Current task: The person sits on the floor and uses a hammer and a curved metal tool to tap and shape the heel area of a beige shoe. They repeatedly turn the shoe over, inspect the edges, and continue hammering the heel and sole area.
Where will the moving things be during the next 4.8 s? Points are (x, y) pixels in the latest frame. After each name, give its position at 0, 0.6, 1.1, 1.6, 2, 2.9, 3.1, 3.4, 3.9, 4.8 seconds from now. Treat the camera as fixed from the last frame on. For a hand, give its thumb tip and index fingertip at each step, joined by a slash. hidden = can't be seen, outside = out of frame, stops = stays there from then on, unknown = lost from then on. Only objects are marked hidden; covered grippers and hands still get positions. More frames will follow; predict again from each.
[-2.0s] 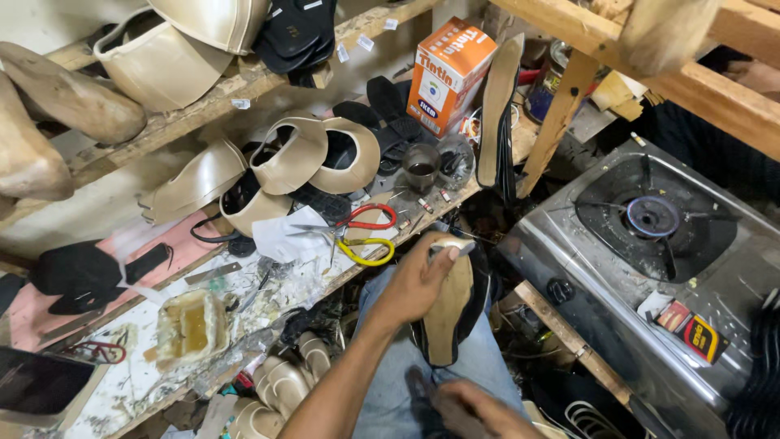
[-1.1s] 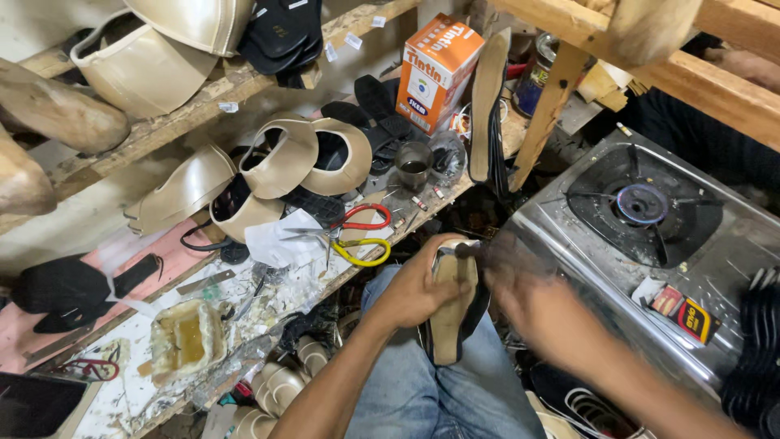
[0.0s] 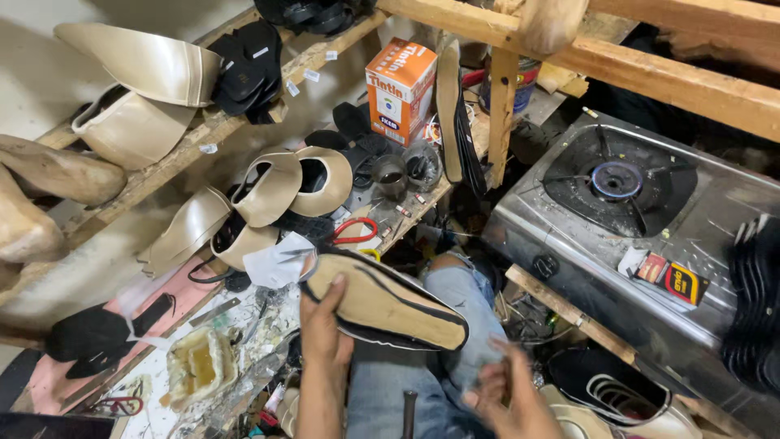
beige shoe on a wooden last: (385, 302) (398, 281) (385, 251) (387, 222) (399, 295) (435, 383) (430, 386) (408, 313) (353, 359) (377, 342)
dark metal pincers: hidden hidden hidden hidden hidden hidden hidden outside outside (523, 421)
left hand: (347, 282)/(328, 257) (353, 320)/(321, 290) (350, 291)/(314, 272) (342, 258)/(307, 241) (333, 299)/(360, 267) (387, 371)/(410, 363) (388, 367)/(407, 367) (391, 374)/(400, 360) (415, 379)/(411, 345) (378, 329)/(363, 294)
right hand: (467, 389)/(487, 334) (484, 232)/(459, 221) (434, 188)/(423, 219) (441, 159)/(433, 181) (463, 343)/(466, 301) (480, 353)/(459, 346) (475, 351)/(446, 344) (441, 281)/(433, 282) (425, 351)/(402, 332) (529, 431)/(526, 417)

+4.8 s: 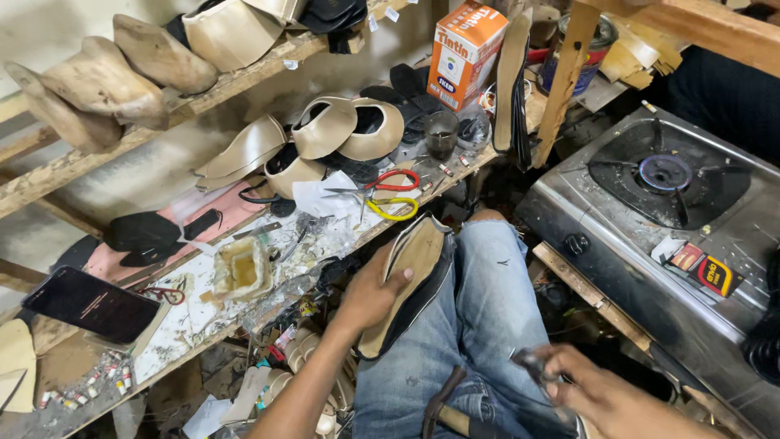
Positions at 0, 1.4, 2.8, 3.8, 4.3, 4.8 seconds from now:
beige shoe on a wooden last: (407, 283) (409, 289) (405, 300) (412, 258) (424, 252) (409, 261)
dark metal pincers: (539, 371) (434, 262) (419, 320) (413, 295) (433, 297) (406, 282)
left hand: (411, 270)/(400, 239) (421, 267)/(420, 241) (388, 354)/(372, 317) (398, 293)/(384, 256) (396, 285)/(390, 261) (388, 272)/(388, 255)
right hand: (539, 387)/(537, 377) (448, 277)/(454, 272) (433, 336)/(439, 329) (423, 307)/(423, 288) (455, 317)/(445, 306) (420, 297)/(421, 290)

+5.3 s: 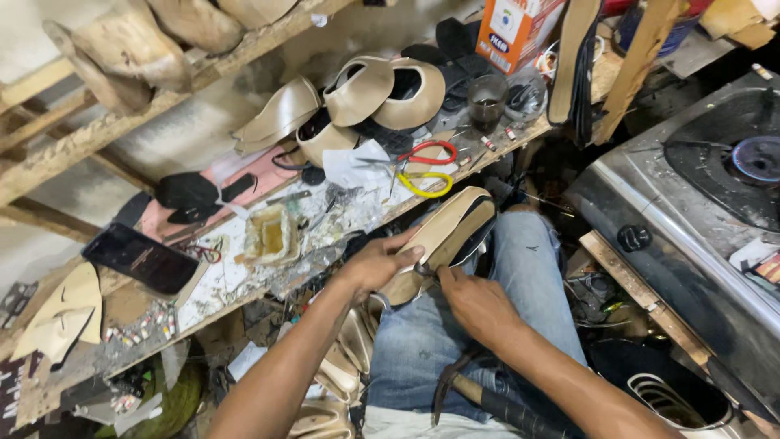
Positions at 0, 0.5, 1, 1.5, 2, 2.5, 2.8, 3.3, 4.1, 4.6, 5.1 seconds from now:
beige shoe on a wooden last: (441, 241) (448, 239) (490, 264) (516, 230) (513, 252) (511, 254) (510, 260) (508, 259) (567, 296) (514, 297) (485, 274)
dark metal pincers: (430, 272) (451, 308) (472, 353) (472, 353) (472, 353) (472, 353) (472, 353) (472, 353) hidden hidden hidden
left hand: (425, 251)/(422, 232) (421, 274)/(417, 229) (455, 306)/(455, 245) (503, 277)/(483, 217) (502, 207)/(515, 181) (486, 211)/(506, 186) (521, 245)/(507, 186) (524, 239)/(507, 179) (570, 306)/(543, 236) (453, 259)/(496, 254) (456, 261)/(478, 251)
right hand: (457, 293)/(451, 279) (455, 319)/(468, 308) (511, 298)/(510, 231) (542, 249)/(539, 188) (514, 219)/(526, 185) (530, 229)/(529, 229) (529, 235)/(535, 250) (527, 234)/(542, 219) (558, 316)/(586, 257) (553, 362)/(572, 308) (523, 348)/(540, 297)

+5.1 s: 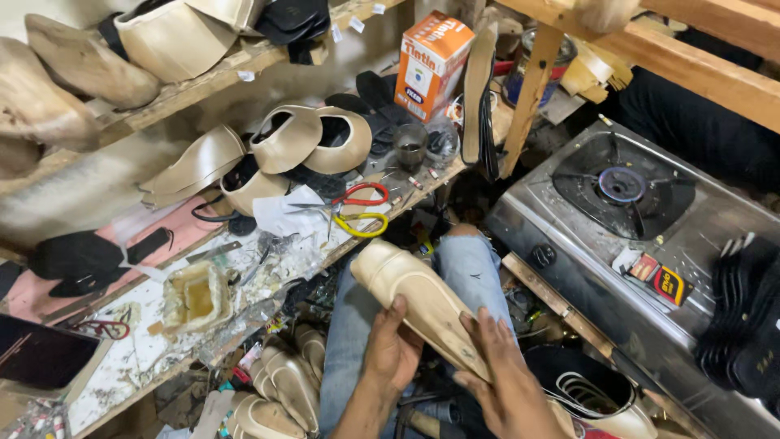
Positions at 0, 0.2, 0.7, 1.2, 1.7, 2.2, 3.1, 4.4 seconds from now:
beige shoe on a wooden last: (424, 307) (423, 299) (619, 211) (664, 217) (665, 197) (465, 284) (464, 285) (487, 309)
dark metal pincers: hidden hidden hidden hidden hidden hidden (485, 312) (506, 272)
left hand: (396, 298)/(414, 285) (403, 292)/(415, 278) (415, 273)/(423, 268) (434, 284)/(437, 283) (436, 288)/(442, 280) (460, 253)/(445, 226) (451, 242)/(461, 233) (488, 258)/(503, 256)
right hand: (466, 372)/(474, 322) (462, 358)/(473, 311) (623, 258)/(640, 242) (690, 211)/(710, 202) (685, 218)/(703, 192) (506, 330)/(500, 317) (465, 334)/(464, 303) (535, 299)/(532, 280)

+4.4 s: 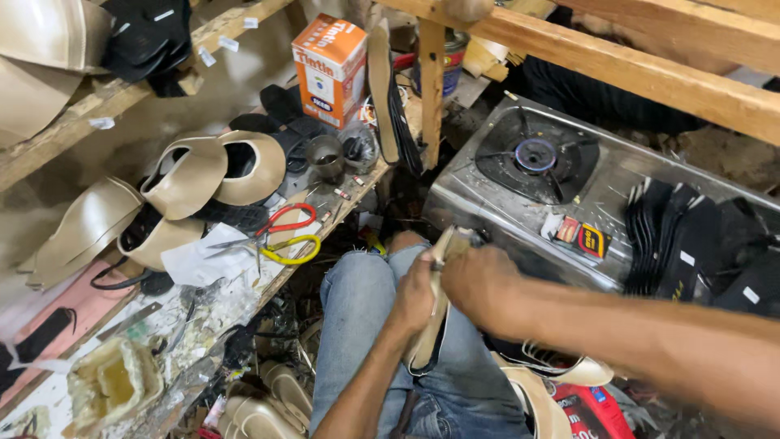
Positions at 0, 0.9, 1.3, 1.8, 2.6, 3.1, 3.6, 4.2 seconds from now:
beige shoe on a wooden last: (434, 302) (422, 304) (419, 307) (413, 308) (412, 310) (428, 313) (416, 316) (409, 323)
dark metal pincers: (440, 265) (424, 264) (431, 269) (418, 266) (427, 264) (445, 260) (438, 267) (442, 275)
left hand: (423, 253)/(440, 247) (410, 266)/(421, 249) (418, 268)/(425, 258) (397, 265)/(416, 263) (406, 265)/(423, 262) (429, 273)/(429, 259) (417, 263)/(427, 259) (421, 259)/(423, 277)
right hand: (475, 282)/(469, 264) (449, 283)/(451, 279) (461, 276)/(453, 261) (444, 286)/(440, 276) (446, 287)/(444, 276) (467, 289)/(468, 282) (463, 286)/(461, 273) (459, 305)/(454, 289)

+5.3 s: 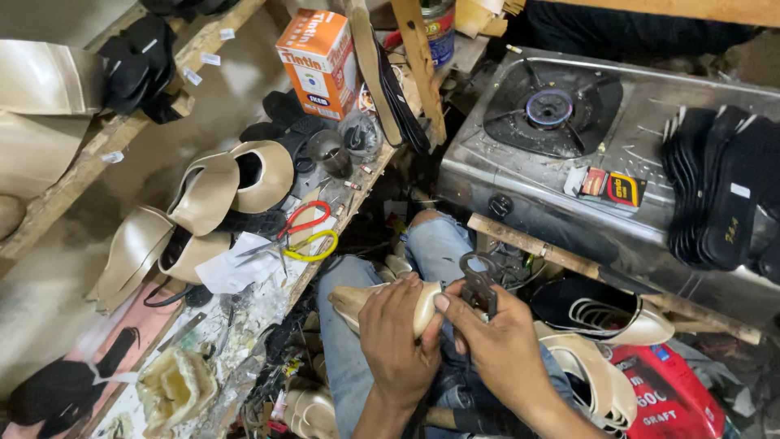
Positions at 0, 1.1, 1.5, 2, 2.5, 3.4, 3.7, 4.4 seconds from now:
beige shoe on a wooden last: (388, 306) (342, 295) (341, 304) (337, 303) (327, 312) (326, 317) (318, 326) (316, 330)
dark metal pincers: (479, 283) (371, 292) (373, 297) (359, 299) (351, 296) (348, 307) (351, 315) (342, 329)
left hand: (438, 313)/(416, 285) (339, 301)/(351, 277) (348, 311)/(341, 278) (336, 298)/(345, 280) (327, 302)/(334, 279) (320, 309)/(326, 280) (321, 315)/(324, 287) (313, 333)/(318, 306)
right hand: (444, 300)/(443, 302) (406, 312)/(402, 297) (420, 323)/(402, 305) (391, 305)/(382, 288) (381, 310)/(374, 296) (370, 326)/(367, 314) (366, 335)/(367, 331) (360, 351)/(354, 340)

